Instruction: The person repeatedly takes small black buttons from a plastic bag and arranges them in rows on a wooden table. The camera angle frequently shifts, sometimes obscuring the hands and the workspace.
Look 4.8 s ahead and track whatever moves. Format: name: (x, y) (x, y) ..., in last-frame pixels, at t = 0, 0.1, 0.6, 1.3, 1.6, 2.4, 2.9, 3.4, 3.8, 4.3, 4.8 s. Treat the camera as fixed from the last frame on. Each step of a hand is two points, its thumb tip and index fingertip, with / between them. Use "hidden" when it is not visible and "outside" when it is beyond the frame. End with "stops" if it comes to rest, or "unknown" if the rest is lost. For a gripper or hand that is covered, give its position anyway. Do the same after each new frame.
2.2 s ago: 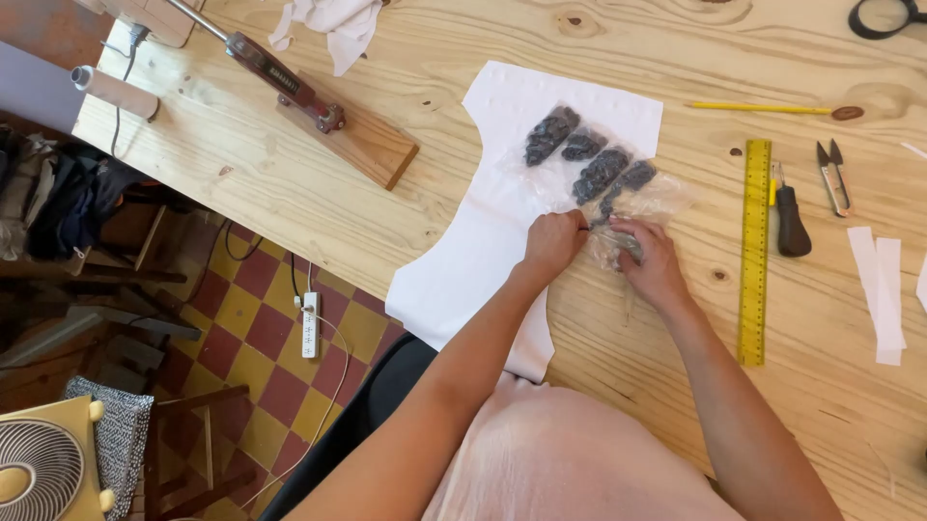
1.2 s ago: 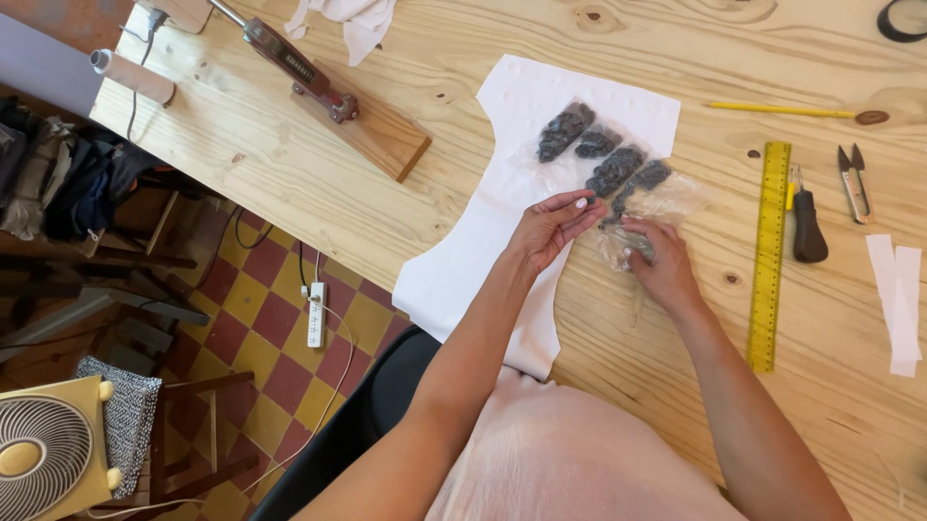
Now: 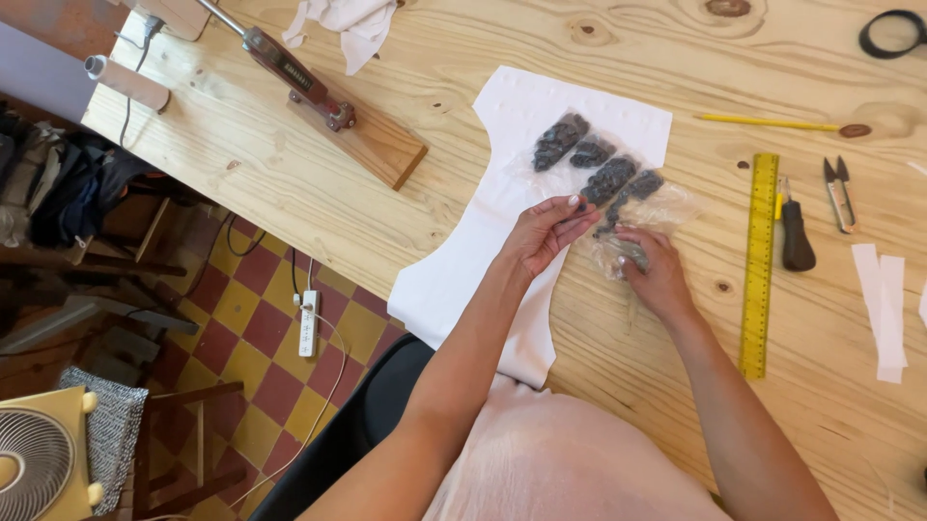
clear plastic bag of black buttons: (608, 182) (609, 183) (609, 183) (609, 186) (609, 186) (597, 214) stops
left hand: (575, 200)/(583, 197) (576, 203)/(580, 198) (546, 177)/(570, 200) (590, 239)/(594, 236) (591, 237)/(591, 238) (660, 84)/(665, 104) outside outside outside outside outside
right hand: (623, 261)/(616, 235) (623, 262)/(617, 235) (625, 259)/(617, 234) (621, 261)/(615, 237) (620, 260)/(613, 237) (674, 124)/(675, 110) outside outside outside outside outside

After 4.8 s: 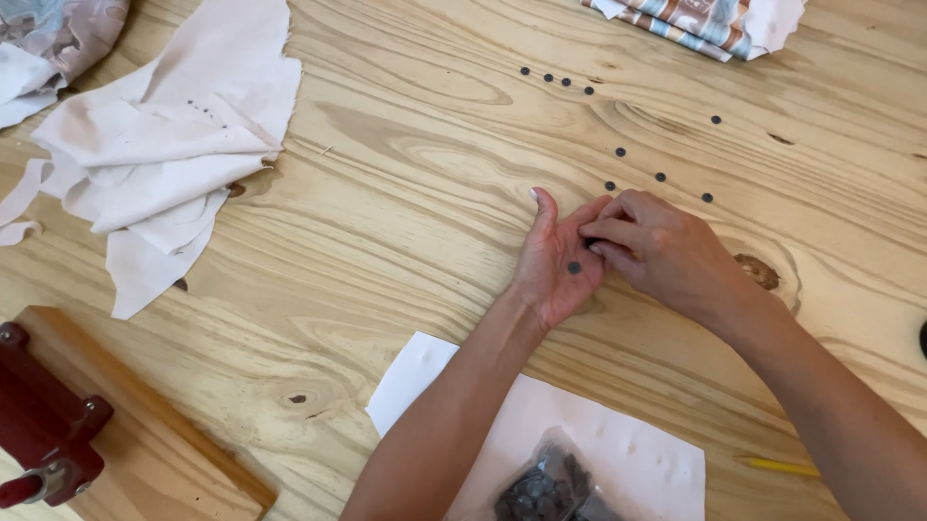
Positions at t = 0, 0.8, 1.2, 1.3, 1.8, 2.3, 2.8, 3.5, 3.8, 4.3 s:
small black button: (591, 243) (742, 132) stops
small black button: (595, 244) (597, 241) (598, 239) (598, 241) (690, 187) (770, 140) stops
small black button: (574, 268) (577, 266) (576, 265) (576, 266) (572, 261) (575, 262) (573, 260) (804, 141) stops
left hand: (534, 183)/(619, 191) (543, 181)/(636, 194) (531, 181)/(630, 190) (528, 182)/(625, 189) (514, 184)/(617, 181) (525, 178)/(633, 182) (521, 177)/(628, 182) (517, 175)/(621, 172) stops
right hand: (597, 245)/(591, 235) (749, 129)/(745, 124) (665, 201)/(658, 190) (611, 253)/(604, 236) (645, 208)/(648, 198) (769, 142)/(778, 139) (619, 220)/(615, 212) (812, 142)/(806, 142) (827, 156)/(805, 146) (885, 238)/(882, 228)

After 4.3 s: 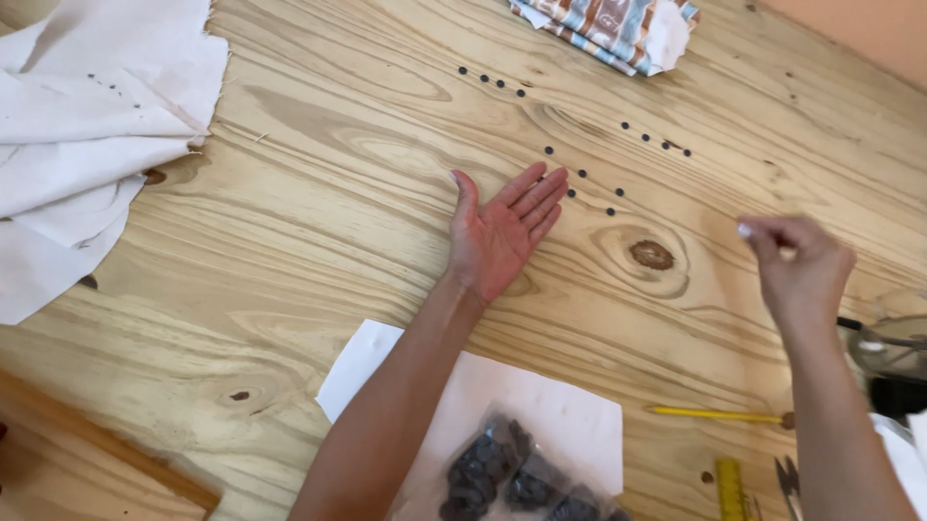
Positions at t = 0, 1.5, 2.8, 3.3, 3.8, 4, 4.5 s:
clear plastic bag of black buttons: (529, 480) (570, 511) (558, 481) (556, 478) (559, 477) (555, 475) (561, 479)
left hand: (454, 170)/(547, 165) outside outside outside outside outside outside
right hand: (747, 228)/(745, 220) outside outside outside outside outside outside

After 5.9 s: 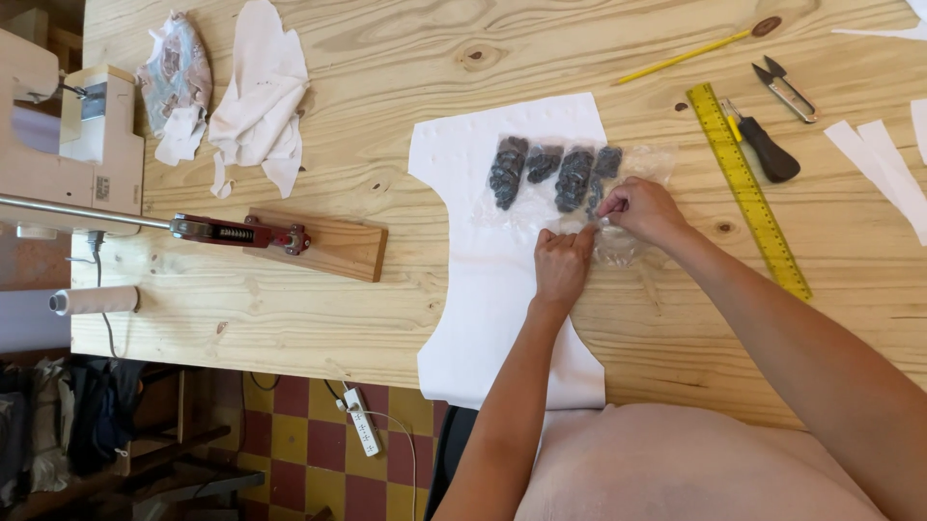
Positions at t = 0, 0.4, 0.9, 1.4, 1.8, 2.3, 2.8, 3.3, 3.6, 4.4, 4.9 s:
small black button: hidden hidden hidden hidden hidden (474, 23) outside (435, 2) outside outside outside
left hand: (587, 234)/(594, 228) (580, 234)/(582, 232) (580, 241)/(578, 238) (545, 192)/(543, 185) (534, 115)/(536, 100) (477, 32)/(474, 20) (431, 5)/(437, 2) (431, 5)/(438, 4) (426, 6)/(433, 10) outside/(418, 3) outside
right hand: (606, 219)/(603, 213) (605, 220)/(603, 213) (607, 217)/(602, 211) (544, 192)/(539, 176) (542, 100)/(547, 100) (476, 25)/(480, 16) outside outside outside outside outside/(415, 1)

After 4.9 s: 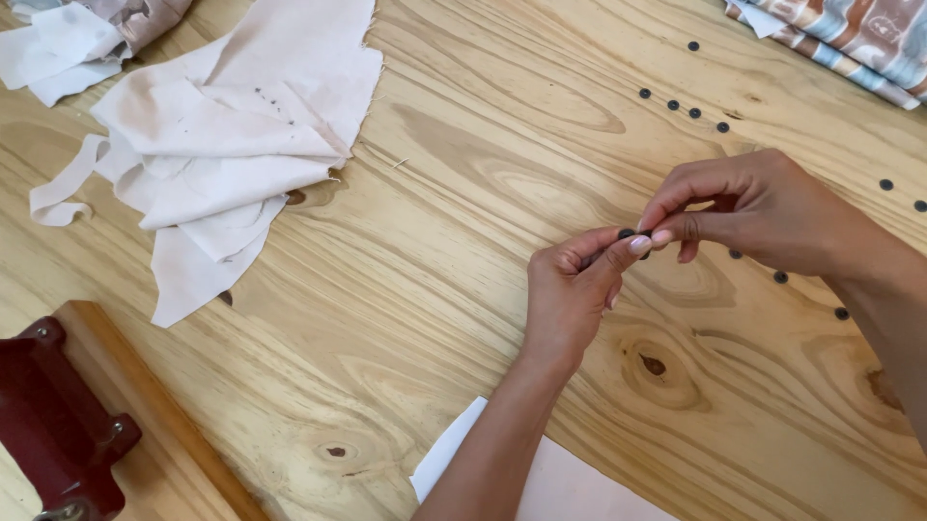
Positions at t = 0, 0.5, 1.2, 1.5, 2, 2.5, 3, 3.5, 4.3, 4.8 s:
small black button: (645, 234) (731, 39) (716, 57) stops
small black button: (626, 233) (621, 231) (640, 234) (631, 241) (756, 65) (756, 65) (756, 65) (748, 68) (741, 71) (741, 71)
small black button: hidden hidden hidden hidden (616, 236) (609, 231) (602, 228) (593, 221) (598, 220) (645, 186)
left hand: (644, 235)/(652, 237) (641, 236)/(637, 238) (654, 240)/(646, 254) (641, 244)/(640, 238) (617, 223)/(619, 229) (606, 215)/(611, 218) (599, 212)/(605, 214) (591, 209)/(602, 202) (594, 222)/(601, 218) (607, 228)/(611, 218)
right hand: (657, 235)/(645, 233) (745, 40)/(735, 38) (672, 184)/(663, 167) (641, 235)/(651, 242) (758, 62)/(765, 69) (774, 43)/(737, 29) (793, 50)/(755, 36) (768, 63)/(749, 49) (614, 219)/(604, 213) (656, 182)/(651, 177)

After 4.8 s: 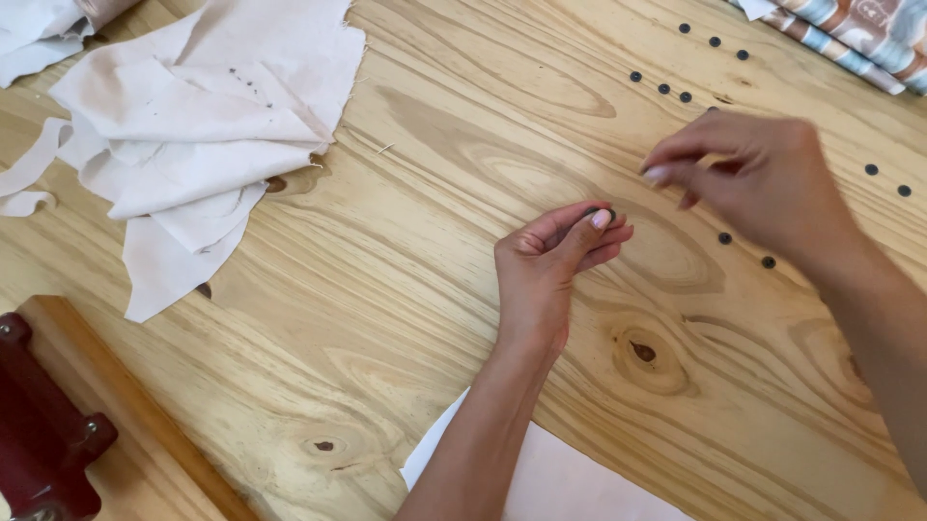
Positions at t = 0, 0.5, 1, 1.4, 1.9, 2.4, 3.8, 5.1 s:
small black button: (643, 172) (773, 62) stops
small black button: (610, 216) (614, 215) (621, 216) (625, 222) (622, 230) hidden (796, 85) (801, 77)
left hand: (604, 215)/(607, 206) (608, 213)/(614, 203) (614, 214)/(622, 201) (627, 226)/(625, 208) (612, 230)/(616, 223) (628, 236)/(626, 227) (615, 226)/(608, 210) (617, 226)/(606, 205)
right hand: (653, 168)/(648, 163) (775, 62)/(793, 59) (772, 60)/(784, 57) (642, 201)/(642, 180) (635, 241)/(630, 233) (800, 127)/(812, 12) (795, 80)/(804, 87) (810, 75)/(810, 67)

